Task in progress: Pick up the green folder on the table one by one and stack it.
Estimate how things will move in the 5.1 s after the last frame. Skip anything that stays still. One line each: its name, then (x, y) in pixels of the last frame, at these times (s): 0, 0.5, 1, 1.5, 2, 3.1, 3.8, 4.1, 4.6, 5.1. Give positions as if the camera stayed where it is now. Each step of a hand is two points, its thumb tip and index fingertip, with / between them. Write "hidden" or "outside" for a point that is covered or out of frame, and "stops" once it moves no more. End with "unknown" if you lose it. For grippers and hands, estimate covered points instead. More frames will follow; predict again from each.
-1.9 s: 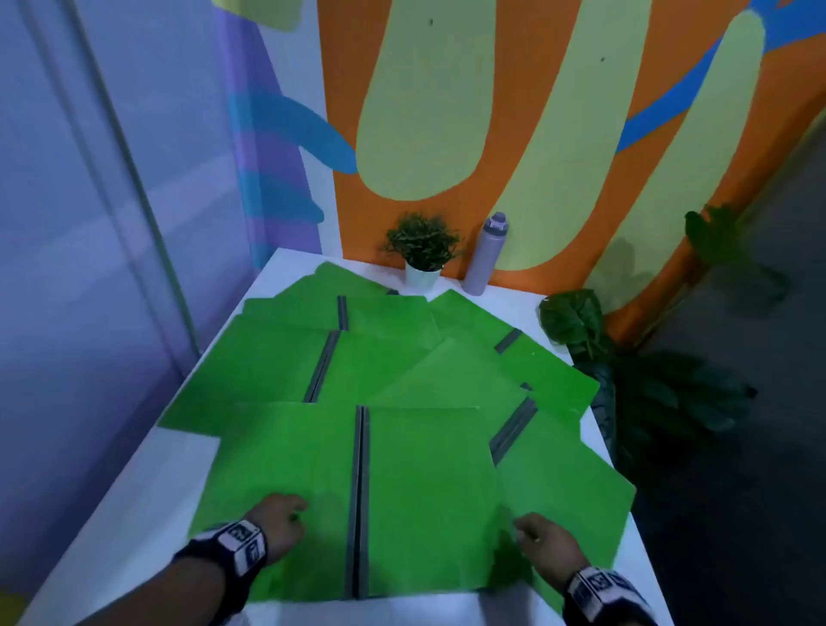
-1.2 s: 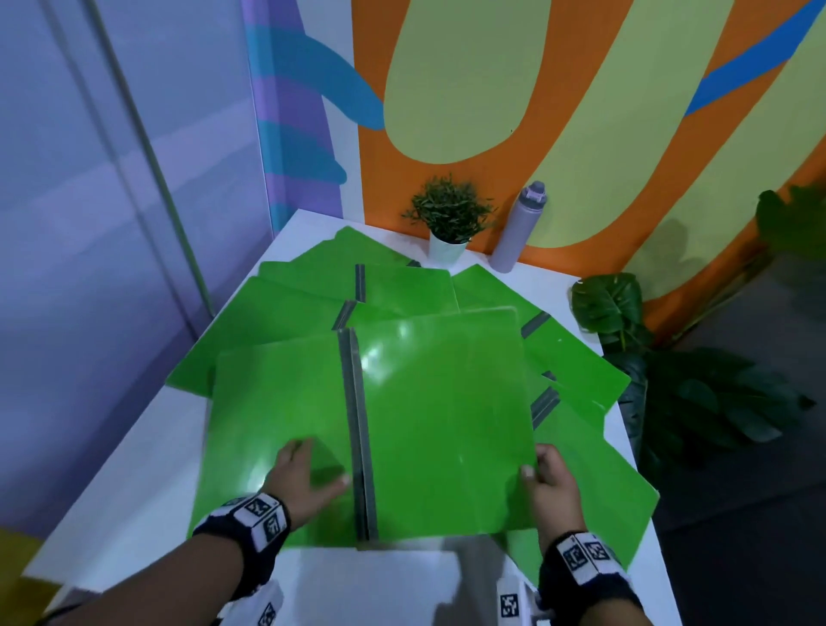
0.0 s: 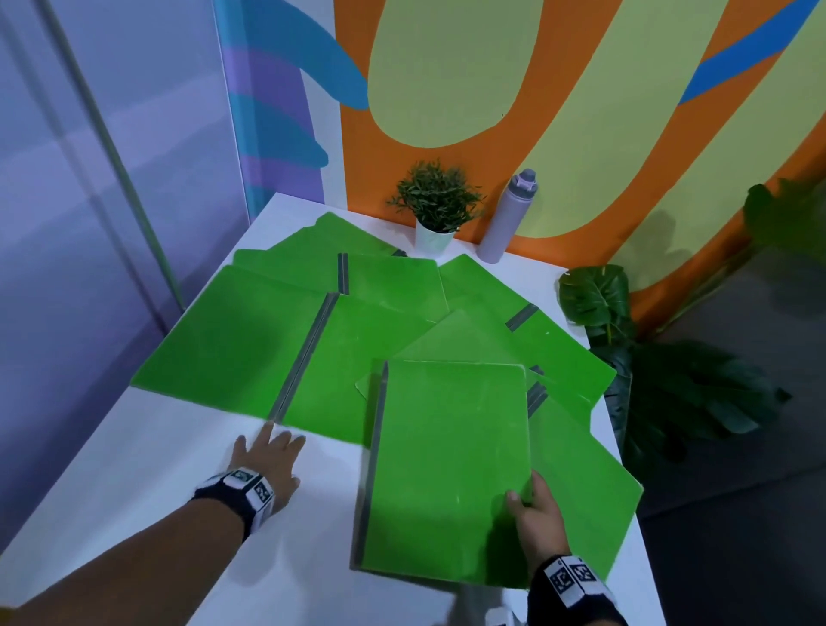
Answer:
green folder with grey spine: (447, 470) (452, 465) (437, 489) (430, 497) (426, 506) (428, 394) (336, 377) (303, 373) (296, 375) (320, 398)
green folder with grey spine: (306, 355) (306, 355) (275, 430) (289, 445) (285, 465) (270, 388) (362, 531) (338, 522) (339, 527) (358, 574)
green folder with grey spine: (561, 445) (561, 445) (561, 445) (561, 445) (561, 445) (561, 445) (561, 445) (561, 445) (536, 451) (525, 463)
left hand: (295, 473)/(299, 431) (297, 452)/(300, 410) (276, 496)/(268, 480) (313, 498)/(281, 466) (272, 496)/(263, 485) (195, 384)/(213, 359) (272, 417)/(259, 393) (246, 415)/(231, 395) (245, 419)/(226, 397) (264, 439)/(253, 410)
right hand: (506, 498)/(524, 467) (514, 494)/(531, 466) (497, 524)/(505, 512) (488, 533)/(496, 528) (486, 537)/(493, 532) (481, 459)/(505, 427) (448, 515)/(466, 454) (479, 515)/(460, 450) (476, 518)/(457, 474) (510, 527)/(516, 515)

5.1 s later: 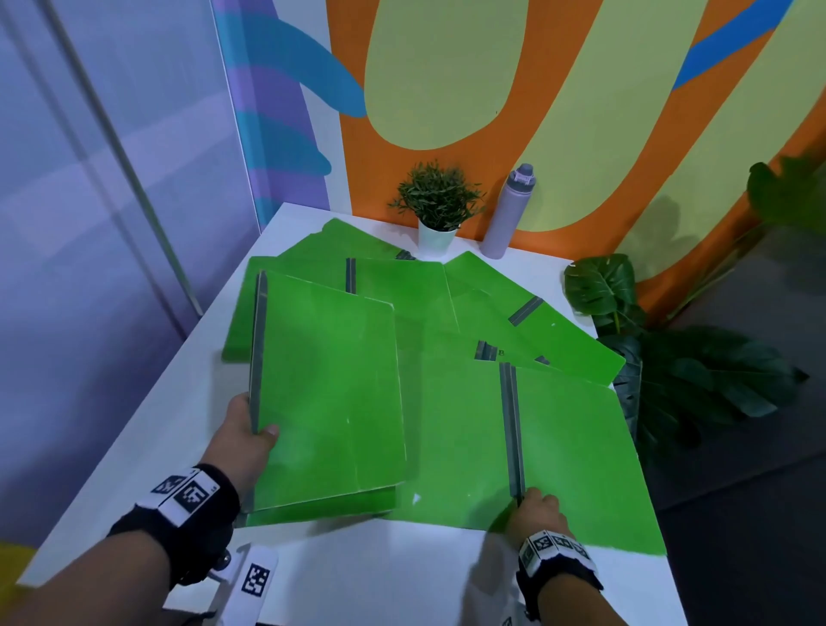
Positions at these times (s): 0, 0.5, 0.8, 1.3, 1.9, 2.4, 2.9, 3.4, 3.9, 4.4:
green folder with grey spine: (327, 390) (350, 395) (352, 472) hidden hidden hidden hidden hidden hidden hidden
green folder with grey spine: (338, 507) (365, 503) hidden hidden hidden hidden hidden hidden hidden hidden
green folder with grey spine: (511, 432) (469, 338) (354, 383) (326, 396) (320, 396) (329, 405) (327, 404) (325, 394) hidden hidden
green folder with grey spine: (480, 348) (480, 348) (480, 348) (476, 401) (510, 441) (503, 428) (495, 400) (476, 320) (380, 414) (428, 421)
left hand: (275, 427)/(264, 401) (301, 426)/(293, 406) (316, 422)/(311, 410) (294, 441)/(284, 424) (276, 439)/(269, 424) (287, 442)/(276, 421) (281, 444)/(271, 423) (292, 438)/(287, 411) (342, 452)/(310, 433) (349, 416)/(364, 387)
right hand: (518, 511)/(524, 500) (521, 393)/(516, 399) (416, 474)/(412, 476) (464, 469)/(463, 441) (525, 525)/(544, 497) (532, 504)/(553, 493) (517, 479)/(537, 460) (537, 362)/(534, 357) (419, 515)/(382, 511) (491, 429)/(503, 410)

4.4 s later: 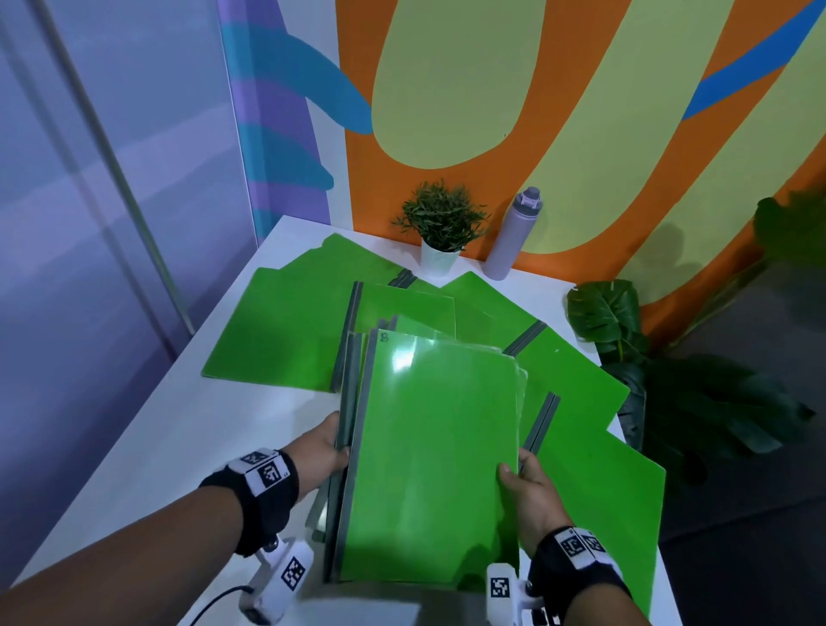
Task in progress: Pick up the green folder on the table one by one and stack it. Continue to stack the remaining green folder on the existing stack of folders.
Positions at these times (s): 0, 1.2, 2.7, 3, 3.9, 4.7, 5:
green folder with grey spine: (432, 458) (467, 479) (475, 437) (482, 412) (452, 503) (459, 460) (468, 439)
green folder with grey spine: (348, 325) (302, 427) (312, 359) (313, 366) (268, 482) (280, 367) (276, 373)
left hand: (350, 454)/(367, 423) (304, 508)/(301, 496) (255, 394)/(240, 386) (230, 385)/(213, 374) (213, 551)/(168, 505) (198, 358)/(190, 348) (179, 363)/(144, 335)
right hand: (498, 469)/(509, 447) (526, 500)/(542, 482) (532, 463)/(544, 452) (529, 445)/(542, 437) (510, 511)/(529, 510) (517, 476)/(536, 474) (524, 465)/(540, 462)

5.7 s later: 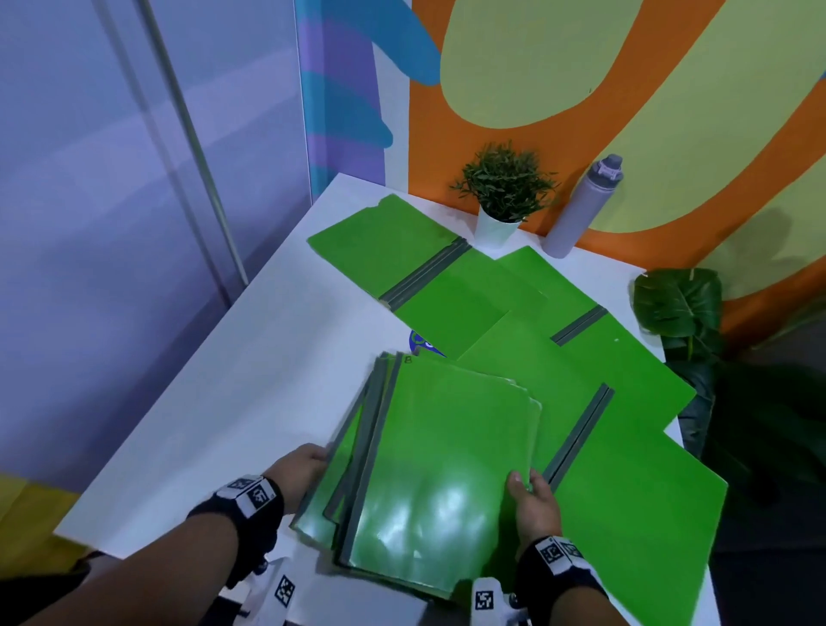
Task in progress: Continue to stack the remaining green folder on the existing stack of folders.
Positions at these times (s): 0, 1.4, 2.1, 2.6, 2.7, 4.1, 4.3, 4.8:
green folder with grey spine: (577, 439) (517, 408) (459, 318) (357, 399) (357, 393) (430, 456) (472, 471) (504, 499)
green folder with grey spine: (425, 274) (425, 274) (425, 274) (425, 274) (425, 274) (425, 274) (425, 274) (357, 438)
left hand: (333, 469)/(337, 475) (319, 468)/(315, 469) (312, 439)/(310, 446) (325, 439)/(299, 430) (309, 436)/(290, 420) (353, 482)/(350, 430) (403, 489)/(395, 433) (323, 477)/(306, 453)
right hand: (511, 475)/(527, 468) (557, 487)/(577, 469) (550, 350)/(548, 335) (446, 455)/(411, 431) (478, 411)/(460, 388) (508, 490)/(529, 470) (539, 500)/(564, 488) (573, 529)/(595, 525)

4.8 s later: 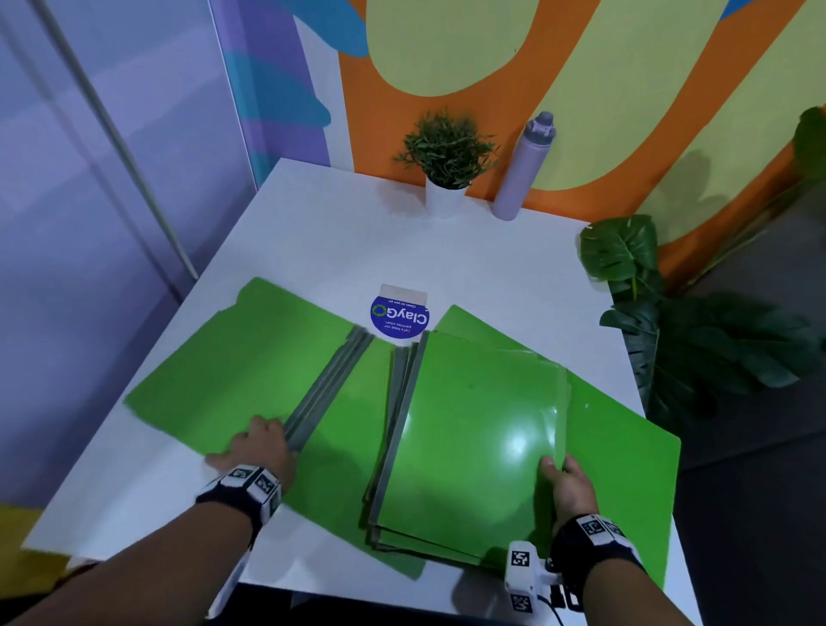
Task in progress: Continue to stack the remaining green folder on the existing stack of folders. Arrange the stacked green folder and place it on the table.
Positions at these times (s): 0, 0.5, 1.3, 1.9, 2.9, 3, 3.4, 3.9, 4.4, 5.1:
green folder with grey spine: (474, 445) (465, 447) (444, 436) hidden hidden hidden hidden hidden hidden hidden
green folder with grey spine: (319, 400) (308, 399) (345, 329) (408, 412) (317, 381) (319, 382) (341, 400) hidden hidden hidden
green folder with grey spine: (600, 452) (600, 452) (600, 452) (600, 452) (600, 452) (530, 434) (554, 335) (405, 373) (446, 347) (450, 340)
left hand: (298, 452)/(279, 433) (288, 450)/(272, 443) (254, 360)/(259, 347) (305, 417)/(312, 412) (265, 396)/(250, 403) (264, 398)/(247, 405) (285, 412)/(272, 420) (353, 383)/(319, 412) (344, 403)/(340, 375) (370, 341)/(348, 287)
right hand: (539, 461)/(560, 456) (531, 462)/(530, 468) (515, 446)/(523, 432) (499, 409)/(491, 432) (471, 513)/(486, 441) (474, 509)/(478, 442) (562, 402)/(547, 356) (432, 489)/(386, 457) (488, 376)/(517, 337) (496, 352)/(522, 305)

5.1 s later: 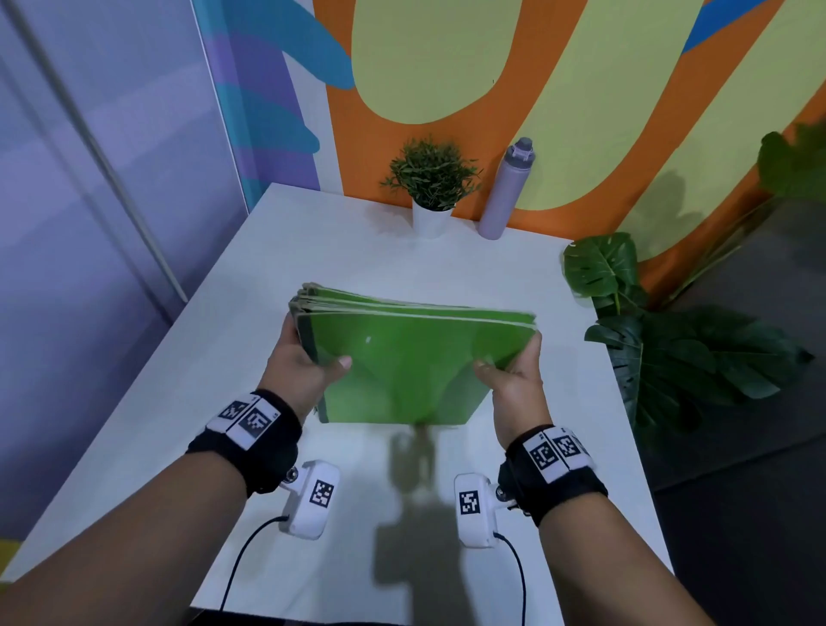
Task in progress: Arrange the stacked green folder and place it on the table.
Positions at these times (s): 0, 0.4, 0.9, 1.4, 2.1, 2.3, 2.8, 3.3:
green folder with grey spine: (410, 365) (406, 372) (402, 374) (407, 370) (414, 332) (388, 307) (443, 312) (478, 297)
left hand: (352, 363)/(331, 310) (327, 269)/(324, 287) (363, 329)/(325, 304) (341, 393)/(324, 355) (356, 356)/(329, 333) (340, 342)/(313, 331) (341, 397)/(323, 380) (299, 447)/(277, 415)
right hand: (477, 371)/(501, 324) (509, 314)/(499, 314) (519, 326)/(508, 313) (474, 401)/(475, 407) (497, 347)/(487, 346) (493, 364)/(494, 352) (466, 385)/(469, 376) (490, 371)/(487, 371)

